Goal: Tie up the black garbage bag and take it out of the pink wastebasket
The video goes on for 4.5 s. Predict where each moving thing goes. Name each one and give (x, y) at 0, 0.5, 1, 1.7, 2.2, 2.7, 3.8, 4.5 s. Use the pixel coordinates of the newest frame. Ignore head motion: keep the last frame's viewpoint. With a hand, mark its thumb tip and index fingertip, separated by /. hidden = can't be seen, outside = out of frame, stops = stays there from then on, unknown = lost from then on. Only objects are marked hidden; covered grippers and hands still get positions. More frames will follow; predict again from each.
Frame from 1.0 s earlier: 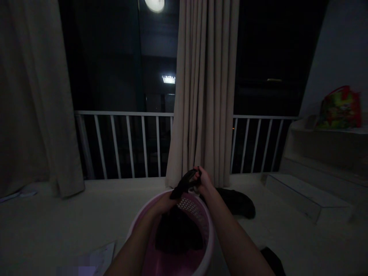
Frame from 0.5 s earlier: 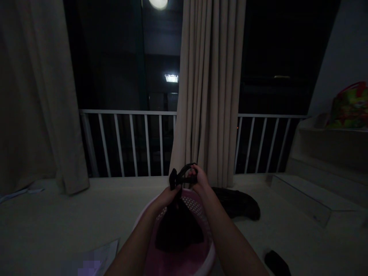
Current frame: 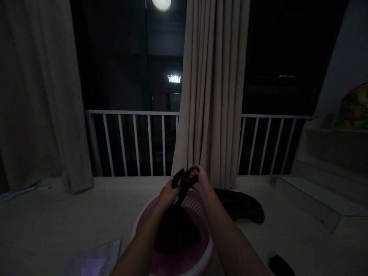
black garbage bag with handles: (177, 228) (181, 230) (182, 229) (184, 227) (182, 227) (183, 228) (185, 231) (185, 231)
left hand: (181, 186)/(181, 183) (179, 180)/(179, 180) (185, 185)/(182, 185) (181, 180)/(180, 184) (182, 181)/(180, 181) (176, 178)/(175, 179) (184, 188)/(183, 180) (186, 186)/(185, 185)
right hand: (195, 165)/(195, 167) (192, 164)/(190, 169) (187, 171)/(188, 169) (192, 169)/(196, 168) (192, 168)/(194, 168) (188, 171)/(189, 170) (186, 170)/(187, 174) (187, 170)/(189, 177)

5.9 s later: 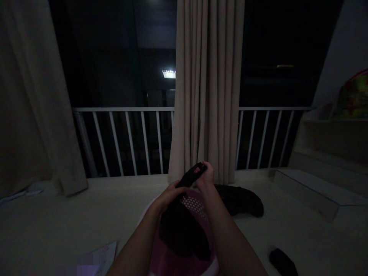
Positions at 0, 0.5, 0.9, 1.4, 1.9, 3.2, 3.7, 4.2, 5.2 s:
black garbage bag with handles: (182, 228) (178, 223) (179, 226) (178, 227) (182, 228) (191, 229) (192, 231) (193, 225) (180, 206)
left hand: (189, 189)/(189, 185) (192, 192)/(189, 197) (188, 190)/(188, 195) (185, 195)/(186, 195) (200, 208)/(197, 201) (162, 196)/(161, 195) (165, 197)/(167, 191) (199, 200)/(197, 190) (172, 175)/(172, 175)
right hand: (202, 161)/(203, 166) (203, 163)/(204, 168) (200, 161)/(199, 166) (189, 160)/(190, 164) (185, 162)/(187, 162) (199, 168)/(193, 167) (197, 164)/(194, 166) (195, 154)/(196, 154) (178, 174)/(175, 177)

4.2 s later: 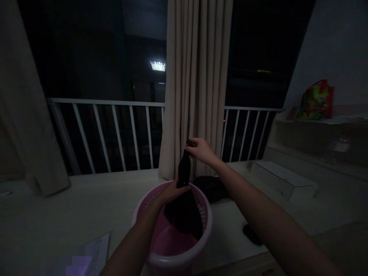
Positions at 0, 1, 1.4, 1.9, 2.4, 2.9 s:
black garbage bag with handles: (183, 209) (172, 195) (173, 204) (174, 207) (173, 208) (172, 209)
left hand: (189, 188)/(187, 180) (164, 168)/(164, 168) (162, 168)/(166, 172) (173, 173)/(171, 175) (164, 167)/(167, 175) (160, 167)/(166, 174)
right hand: (186, 148)/(186, 148) (170, 167)/(167, 169) (163, 186)/(162, 180) (167, 191)/(163, 189) (165, 191)/(160, 190) (161, 197)/(159, 190)

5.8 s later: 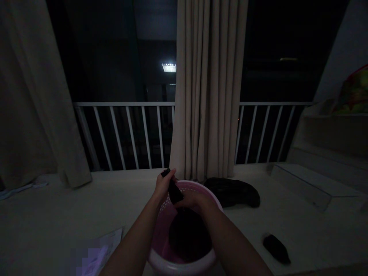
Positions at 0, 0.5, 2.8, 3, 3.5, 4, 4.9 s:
black garbage bag with handles: (189, 229) (189, 230) (185, 213) (185, 212) (184, 210) (185, 209) (188, 205)
left hand: (176, 169)/(173, 177) (176, 168)/(173, 171) (162, 175)/(165, 176) (164, 177)/(168, 178) (171, 182)/(171, 183) stops
right hand: (175, 211)/(175, 204) (179, 209)/(180, 207) (188, 168)/(185, 175) (188, 167)/(186, 171) (190, 167)/(186, 171) unknown

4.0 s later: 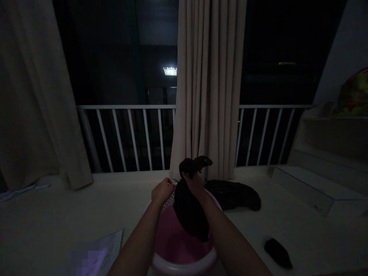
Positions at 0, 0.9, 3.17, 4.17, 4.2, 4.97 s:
black garbage bag with handles: (186, 210) (189, 207) (187, 206) (182, 202) stops
left hand: (172, 184)/(171, 185) (174, 184)/(172, 185) (180, 181)/(180, 181) (174, 175)/(174, 176) (174, 175)/(175, 176) (176, 176)/(179, 182)

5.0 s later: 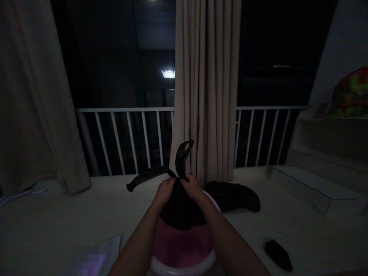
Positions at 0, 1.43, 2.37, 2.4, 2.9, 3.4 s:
black garbage bag with handles: (181, 207) (182, 210) (179, 223) (179, 223) (180, 230) (181, 232)
right hand: (181, 180)/(177, 177) (180, 180)/(177, 182) (176, 196)/(172, 195) (176, 197)/(172, 196) (178, 204)/(173, 201) (178, 206)/(173, 202)

